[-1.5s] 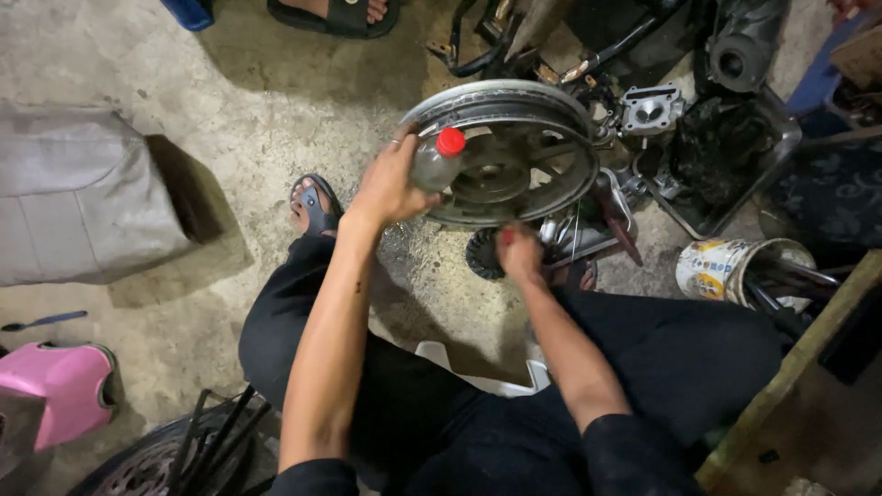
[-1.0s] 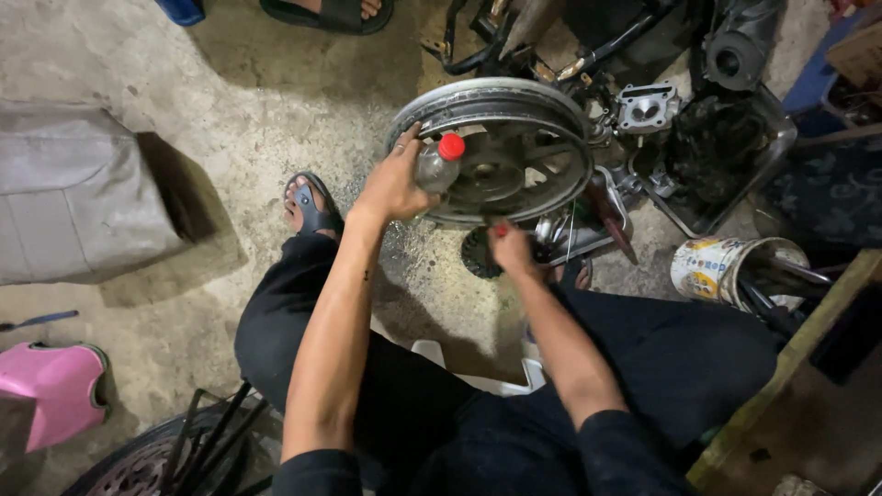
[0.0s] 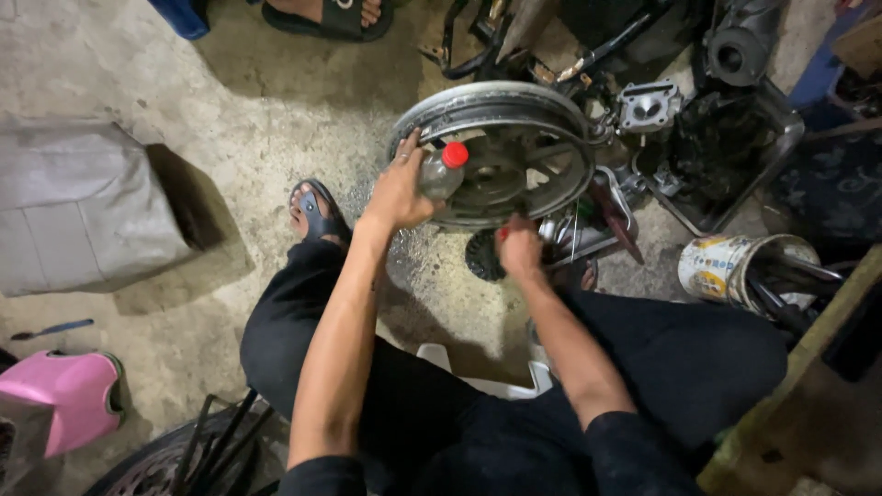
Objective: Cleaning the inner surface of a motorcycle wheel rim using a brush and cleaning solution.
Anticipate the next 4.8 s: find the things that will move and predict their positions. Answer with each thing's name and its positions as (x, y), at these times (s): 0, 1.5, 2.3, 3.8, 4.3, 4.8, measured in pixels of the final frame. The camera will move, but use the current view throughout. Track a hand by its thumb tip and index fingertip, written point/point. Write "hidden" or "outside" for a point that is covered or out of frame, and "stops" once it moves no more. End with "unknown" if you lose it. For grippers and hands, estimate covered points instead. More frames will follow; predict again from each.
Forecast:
small brush with red-tipped handle: (506, 230) (504, 221) (513, 214) hidden (514, 220) (478, 225)
right hand: (497, 231)/(511, 221) (497, 228)/(507, 224) (504, 219)/(513, 216) (486, 235)/(493, 238) (507, 224)/(516, 224) (467, 229)/(471, 230)

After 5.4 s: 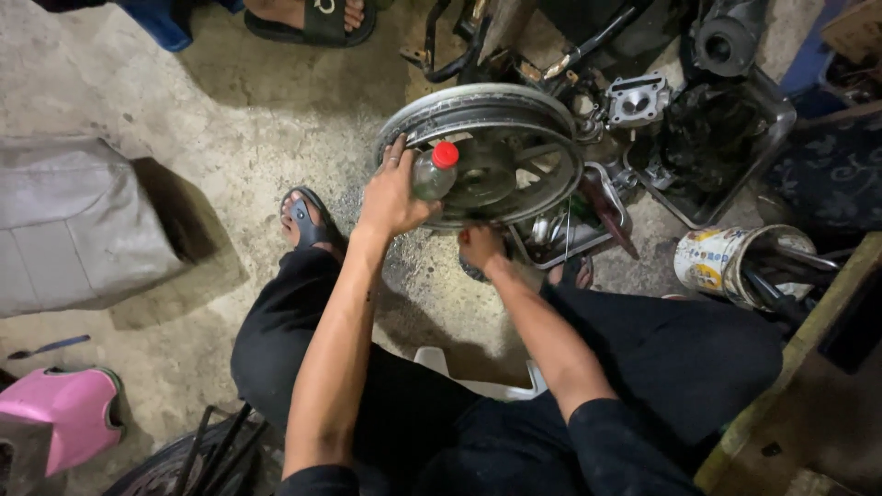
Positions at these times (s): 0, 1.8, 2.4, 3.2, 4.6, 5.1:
small brush with red-tipped handle: (464, 234) (505, 220) (465, 234) (506, 223) (478, 226) (525, 215)
right hand: (462, 236)/(466, 237) (497, 223)/(508, 223) (459, 240)/(466, 248) (498, 229)/(506, 237) (473, 231)/(481, 236) (539, 200)/(543, 190)

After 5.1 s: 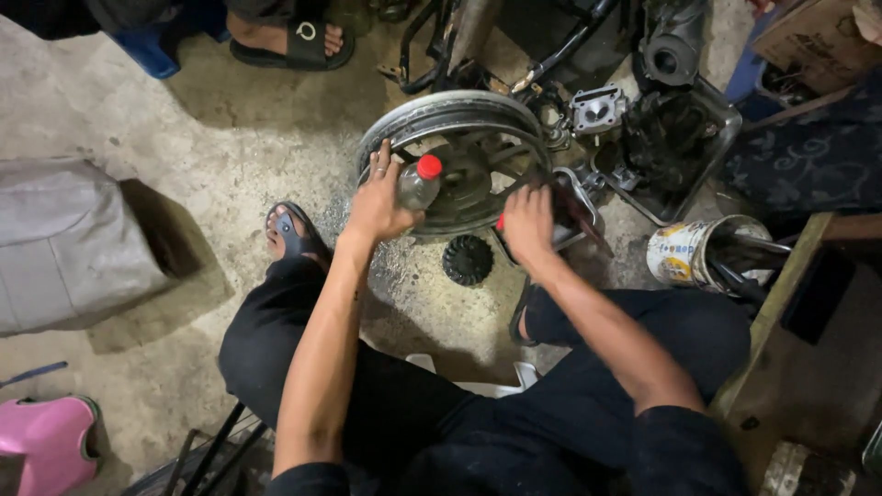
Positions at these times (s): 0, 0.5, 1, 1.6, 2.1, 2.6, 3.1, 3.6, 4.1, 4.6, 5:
small brush with red-tipped handle: (502, 220) (487, 235) (493, 240) (529, 211) (446, 241) (486, 239) (454, 239) (425, 239) (489, 237) (438, 239) (464, 246)
left hand: (422, 218)/(403, 167) (425, 221)/(406, 170) (425, 222)/(407, 174) (425, 225)/(406, 179) stops
right hand: (514, 205)/(517, 196) (483, 237)/(487, 225) (494, 234)/(498, 220) (521, 213)/(526, 210) (437, 240)/(443, 241) (475, 240)/(483, 238) (444, 238)/(447, 235) (417, 240)/(419, 236) (482, 240)/(487, 234) (426, 241)/(429, 238) (462, 246)/(466, 248)

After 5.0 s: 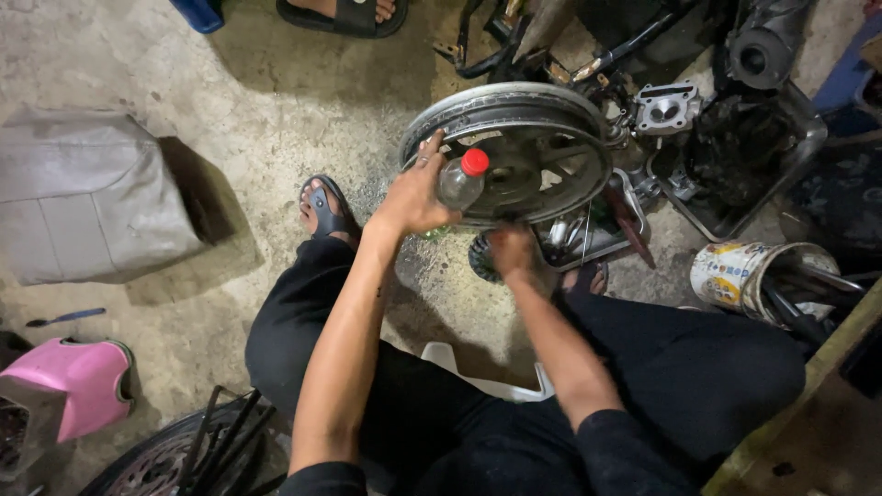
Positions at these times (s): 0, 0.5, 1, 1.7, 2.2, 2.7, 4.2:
clear plastic bottle with red cap: (456, 189) (455, 185) (457, 183) (454, 189) (412, 208) (397, 206) (397, 202)
small brush with red-tipped handle: (496, 237) (516, 233) (472, 234) (565, 208) (556, 207) (553, 207) (549, 212)
left hand: (458, 217)/(447, 172) (456, 214)/(446, 165) (459, 214)/(448, 164) (462, 223)/(444, 170) (426, 224)/(436, 179) (414, 206)/(428, 183) (410, 204)/(424, 179)
right hand: (494, 236)/(498, 239) (505, 234)/(510, 232) (461, 238)/(465, 231) (556, 208)/(548, 197) (553, 209)/(544, 195) (549, 209)/(541, 198) (546, 212)/(537, 201)

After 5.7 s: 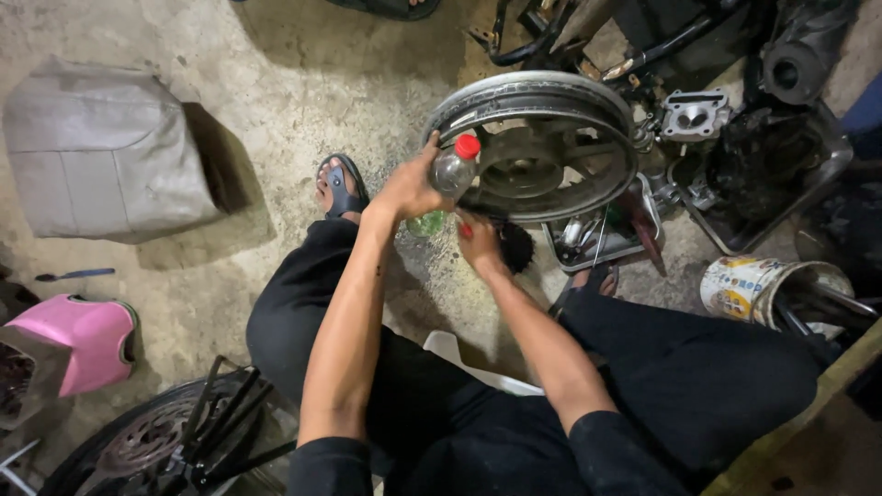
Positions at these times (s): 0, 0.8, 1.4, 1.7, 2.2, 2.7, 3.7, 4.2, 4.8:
small brush with red-tipped handle: (462, 225) (463, 213) (478, 226) (463, 225) (456, 216) (472, 227) (490, 235) (488, 231) (496, 232)
left hand: (453, 208)/(444, 151) (453, 208)/(447, 156) (453, 214)/(448, 165) (452, 208)/(448, 162) (453, 213)/(448, 164) (451, 216)/(449, 169) stops
right hand: (460, 231)/(462, 229) (455, 210)/(458, 205) (475, 226)/(478, 220) (459, 223)/(459, 205) (457, 219)/(458, 209) (470, 236)/(468, 222) (485, 240)/(483, 218) (483, 227)/(480, 210) (490, 234)/(487, 215)

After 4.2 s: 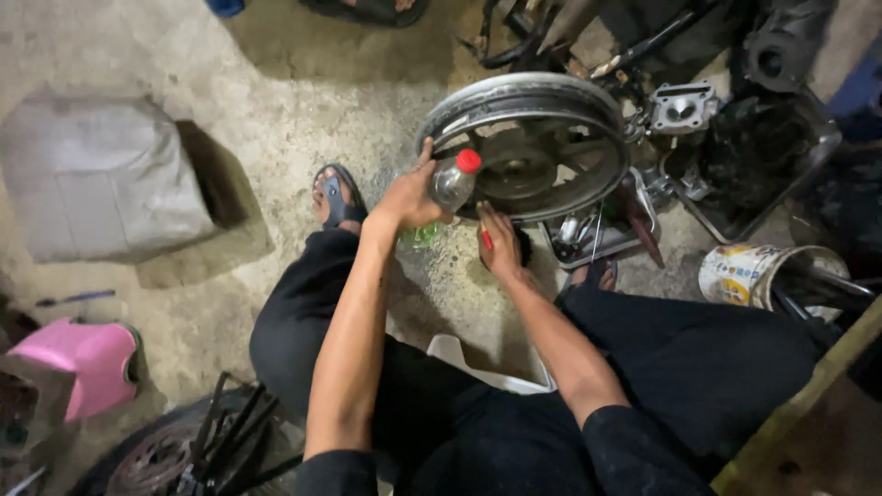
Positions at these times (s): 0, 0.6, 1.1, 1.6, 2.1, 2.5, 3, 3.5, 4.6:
small brush with red-tipped handle: (485, 233) (494, 233) (496, 230) (506, 224) (513, 218) (513, 234) (490, 240) (515, 236) (537, 230)
right hand: (480, 229)/(476, 212) (488, 236)/(483, 217) (494, 233)/(492, 216) (500, 224)/(500, 215) (503, 216)/(504, 212) (506, 235)/(510, 225) (492, 236)/(491, 235) (515, 246)/(521, 237) (526, 225)/(539, 217)

